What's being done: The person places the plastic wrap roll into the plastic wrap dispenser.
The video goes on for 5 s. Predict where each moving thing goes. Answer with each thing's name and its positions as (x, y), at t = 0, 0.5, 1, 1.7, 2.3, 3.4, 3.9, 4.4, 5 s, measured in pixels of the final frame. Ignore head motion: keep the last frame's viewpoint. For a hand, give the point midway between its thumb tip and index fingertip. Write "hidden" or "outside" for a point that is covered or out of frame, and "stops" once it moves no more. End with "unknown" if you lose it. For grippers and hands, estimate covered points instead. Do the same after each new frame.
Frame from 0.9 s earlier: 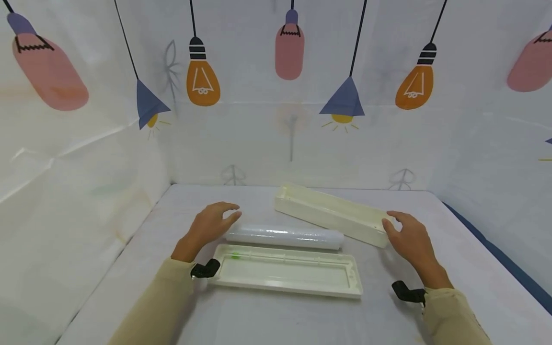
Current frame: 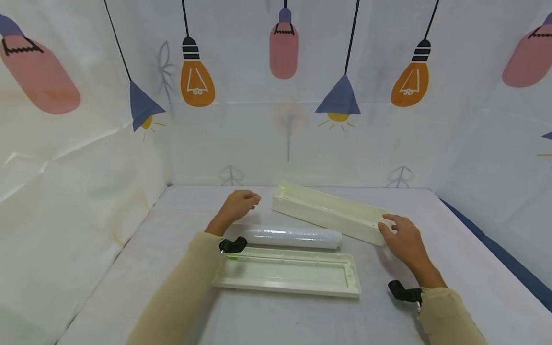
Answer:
cream plastic dispenser box: (329, 214) (329, 214) (329, 214) (332, 213) (331, 211) (318, 205) (314, 202) (306, 201) (299, 202)
left hand: (260, 199) (270, 194) (273, 197) (277, 195) (276, 193) (262, 193) (256, 188) (249, 190) (241, 194)
right hand: (387, 222) (387, 221) (387, 221) (387, 222) (387, 219) (372, 205) (367, 204) (362, 203) (354, 202)

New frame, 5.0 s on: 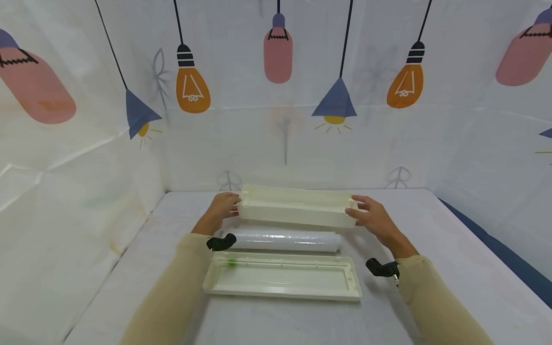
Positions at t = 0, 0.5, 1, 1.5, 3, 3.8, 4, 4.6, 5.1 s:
cream plastic dispenser box: (297, 206) (291, 208) (287, 210) (279, 215) stops
left hand: (239, 199) (231, 202) (224, 208) (220, 213) (212, 232) (217, 238) stops
right hand: (352, 204) (345, 204) (339, 208) (335, 212) (356, 221) (347, 238) (345, 243) (342, 247) (340, 248)

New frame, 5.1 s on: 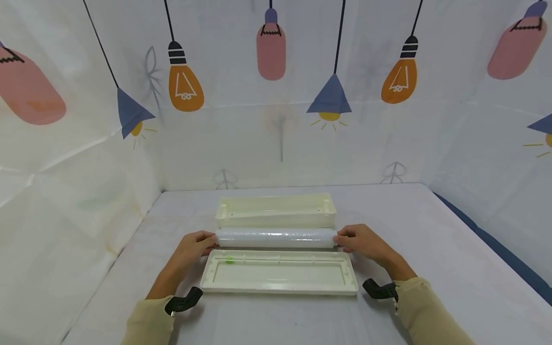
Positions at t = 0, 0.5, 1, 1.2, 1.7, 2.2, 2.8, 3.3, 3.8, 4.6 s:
plastic wrap roll: (276, 239) (275, 238) (276, 236) (276, 233) (275, 229) (276, 227) (280, 220) (279, 212) (278, 207) (275, 200)
left hand: (215, 241) (215, 240) (215, 237) (215, 234) (215, 231) (216, 230) (216, 222) (218, 214) (218, 208) (217, 201)
right hand: (336, 244) (336, 245) (338, 240) (337, 238) (338, 235) (340, 230) (344, 219) (342, 211) (340, 206) (335, 199)

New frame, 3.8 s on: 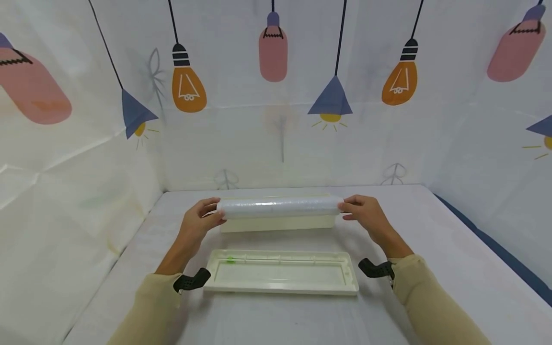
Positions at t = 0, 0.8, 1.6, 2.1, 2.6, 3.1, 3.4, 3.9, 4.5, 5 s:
plastic wrap roll: (279, 207) (276, 199) (273, 198) (274, 197) (275, 198) (275, 198) (275, 199) (274, 199) (274, 201) (275, 206)
left hand: (220, 208) (220, 201) (219, 197) (219, 196) (219, 198) (220, 200) (220, 202) stops
right hand: (341, 206) (335, 199) (330, 196) stops

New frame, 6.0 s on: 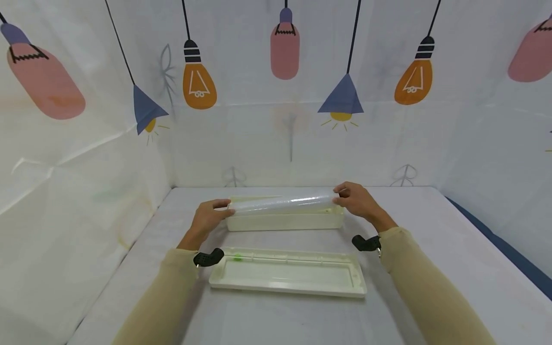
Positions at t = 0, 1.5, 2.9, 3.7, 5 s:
left hand: (229, 207) (223, 210) (225, 244) (228, 252) (228, 250)
right hand: (337, 197) (346, 197) (347, 228) (349, 247) (349, 256)

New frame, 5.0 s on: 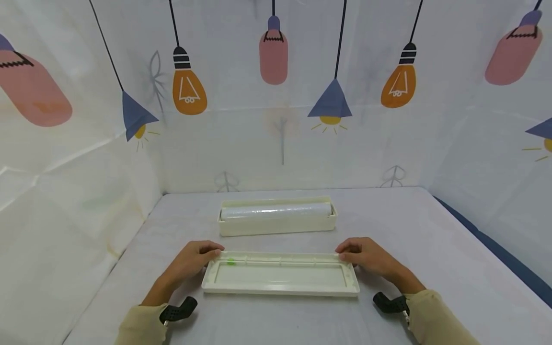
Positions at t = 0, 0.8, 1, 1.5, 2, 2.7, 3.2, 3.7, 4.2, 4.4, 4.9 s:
cream dispenser lid with green cutter: (280, 273) (283, 265) (283, 262) (282, 256) (280, 254) (281, 249) (280, 245) (280, 232) (282, 216) (280, 209) (279, 201)
left hand: (220, 254) (219, 247) (219, 245) (219, 239) (216, 235) (216, 233) (213, 234) (213, 222) (213, 212) (213, 209) (213, 203)
right hand: (340, 257) (342, 246) (342, 243) (345, 235) (345, 236) (345, 232) (345, 229) (346, 216) (349, 203) (348, 199) (348, 192)

